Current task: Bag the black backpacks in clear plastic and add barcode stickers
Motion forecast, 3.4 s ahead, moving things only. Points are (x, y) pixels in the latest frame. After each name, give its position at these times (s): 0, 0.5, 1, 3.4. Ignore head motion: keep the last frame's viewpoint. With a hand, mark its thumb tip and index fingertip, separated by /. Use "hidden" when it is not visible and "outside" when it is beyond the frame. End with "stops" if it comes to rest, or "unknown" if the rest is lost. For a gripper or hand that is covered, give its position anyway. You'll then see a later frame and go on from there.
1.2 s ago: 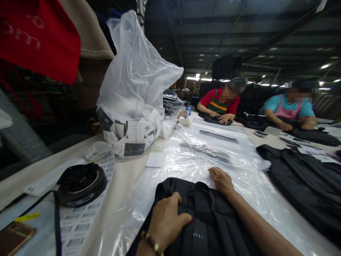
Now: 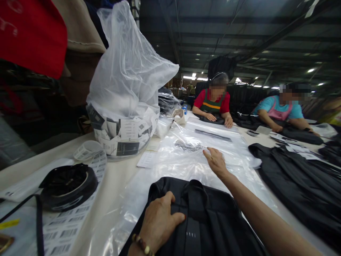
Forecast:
black backpack: (194, 224) (192, 224) (194, 231) outside
clear plastic bag: (192, 159) (193, 165) (196, 164) (209, 189)
left hand: (179, 215)/(176, 206) (179, 216)/(176, 206) (177, 202)/(173, 204) (138, 191)/(143, 213)
right hand: (204, 153)/(204, 151) (203, 173)/(206, 176) (213, 167)/(216, 168) (261, 229)/(256, 245)

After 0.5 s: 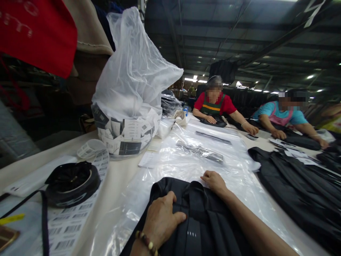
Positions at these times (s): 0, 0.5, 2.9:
black backpack: (193, 223) (196, 230) outside
clear plastic bag: (194, 166) (197, 165) (202, 182)
left hand: (181, 215)/(177, 205) (180, 202)/(175, 204) (141, 189)/(147, 211)
right hand: (204, 174)/(207, 177) (215, 168)/(217, 169) (260, 230)/(255, 245)

